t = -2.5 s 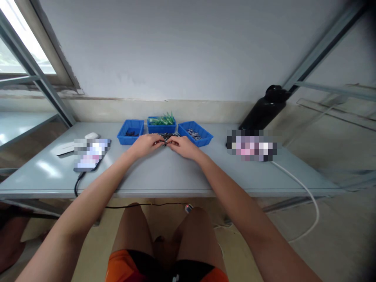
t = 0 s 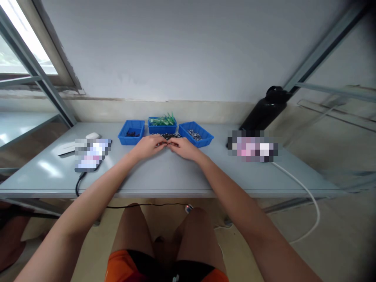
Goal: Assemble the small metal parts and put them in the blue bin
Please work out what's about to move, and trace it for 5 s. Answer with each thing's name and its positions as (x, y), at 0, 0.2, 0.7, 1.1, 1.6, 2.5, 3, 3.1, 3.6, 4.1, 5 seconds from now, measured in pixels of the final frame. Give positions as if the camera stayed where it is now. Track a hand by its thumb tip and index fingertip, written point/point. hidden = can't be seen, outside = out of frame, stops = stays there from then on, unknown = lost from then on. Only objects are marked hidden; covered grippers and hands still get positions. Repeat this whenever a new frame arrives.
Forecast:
small metal pin assembly: (167, 143) (167, 143) (165, 143) (165, 143) (167, 143) (160, 137) hidden hidden hidden hidden hidden
left hand: (164, 145)/(166, 144) (164, 145)/(166, 144) (162, 145)/(163, 145) (164, 146)/(164, 146) (164, 146)/(165, 145) (156, 138)/(157, 138) (132, 130)/(132, 131) (133, 131)/(132, 133) (154, 136)/(157, 133) (158, 138)/(158, 138) (159, 140)/(161, 140)
right hand: (167, 146)/(166, 148) (167, 145)/(166, 147) (167, 143)/(167, 147) (166, 144)/(169, 149) (167, 145)/(167, 148) (170, 141)/(168, 140) (175, 146)/(173, 146) (174, 145)/(173, 146) (174, 144)/(173, 145) (174, 138)/(173, 139) (168, 146)/(168, 147)

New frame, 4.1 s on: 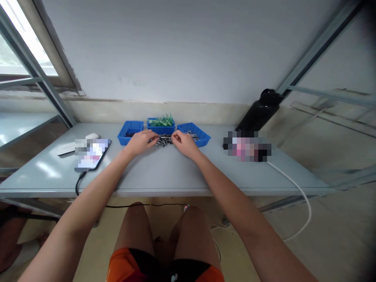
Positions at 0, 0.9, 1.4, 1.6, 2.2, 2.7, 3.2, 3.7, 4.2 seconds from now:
small metal pin assembly: (166, 136) (164, 141) stops
left hand: (157, 139)/(157, 138) (158, 140)/(160, 140) (164, 145)/(166, 145) (161, 146)/(163, 144) stops
right hand: (172, 138)/(172, 140) (167, 146)/(167, 147) (165, 147)/(165, 149) (165, 146)/(165, 147) (167, 146)/(165, 149) (164, 145)/(164, 148) (166, 144)/(166, 147) stops

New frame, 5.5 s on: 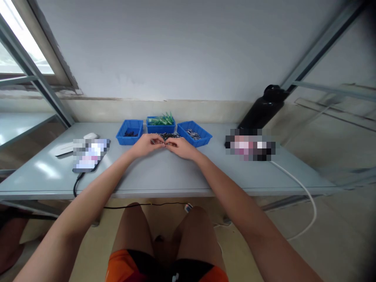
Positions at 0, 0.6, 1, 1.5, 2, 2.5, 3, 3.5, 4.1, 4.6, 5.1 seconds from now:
small metal pin assembly: (164, 144) (164, 142) (165, 138) (167, 138) (186, 128) hidden hidden hidden hidden hidden hidden
left hand: (164, 145)/(164, 145) (163, 144)/(163, 144) (160, 140)/(161, 141) (159, 138)/(160, 140) (158, 143)/(159, 143) (154, 146)/(156, 144) (154, 144)/(154, 147) (154, 145)/(156, 147) (163, 144)/(166, 143) (162, 140)/(163, 140) (158, 144)/(159, 144)
right hand: (165, 146)/(164, 149) (165, 143)/(165, 146) (169, 138)/(169, 142) (171, 140)/(167, 140) (188, 129)/(183, 129) (184, 129)/(180, 124) (174, 135)/(170, 133) (172, 138)/(168, 137) (165, 144)/(163, 146) (166, 144)/(165, 146) (169, 138)/(168, 140)

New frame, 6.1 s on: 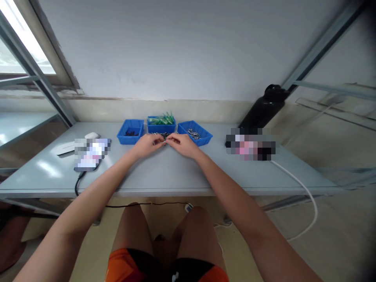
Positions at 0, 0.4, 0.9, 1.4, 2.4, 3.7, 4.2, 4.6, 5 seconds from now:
small metal pin assembly: (166, 140) (166, 142) (166, 140) (166, 140) (166, 141) (166, 140) (166, 141) (167, 139) (193, 124)
left hand: (164, 143)/(164, 145) (167, 143)/(166, 143) (164, 143)/(164, 143) (162, 140)/(164, 141) (163, 140)/(165, 140) (159, 144)/(161, 145) (162, 140)/(164, 140) (160, 142)/(162, 143) (155, 145)/(157, 144)
right hand: (166, 141)/(166, 143) (168, 144)/(166, 147) (167, 141)/(166, 142) (168, 141)/(166, 143) (168, 143)/(165, 145) (169, 141)/(167, 143) (168, 146)/(166, 147) (171, 137)/(170, 140) (194, 123)/(193, 125)

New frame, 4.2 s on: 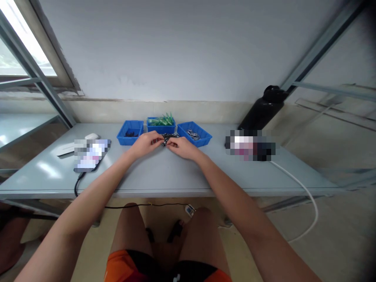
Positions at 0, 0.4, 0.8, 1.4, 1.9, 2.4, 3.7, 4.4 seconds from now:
small metal pin assembly: (166, 142) (167, 140) (193, 125) hidden hidden hidden hidden hidden
left hand: (162, 141)/(164, 141) (160, 143)/(162, 143) (155, 146)/(156, 145) (151, 146)/(153, 143) (147, 145)/(149, 145) (147, 145)/(150, 147) (161, 140)/(163, 139) (161, 142)/(161, 142)
right hand: (168, 147)/(166, 148) (170, 138)/(169, 140) (193, 124)/(192, 126) (191, 125)/(189, 125) (183, 129)/(182, 129) (179, 133)/(178, 134) (169, 142)/(166, 145) (170, 138)/(168, 141)

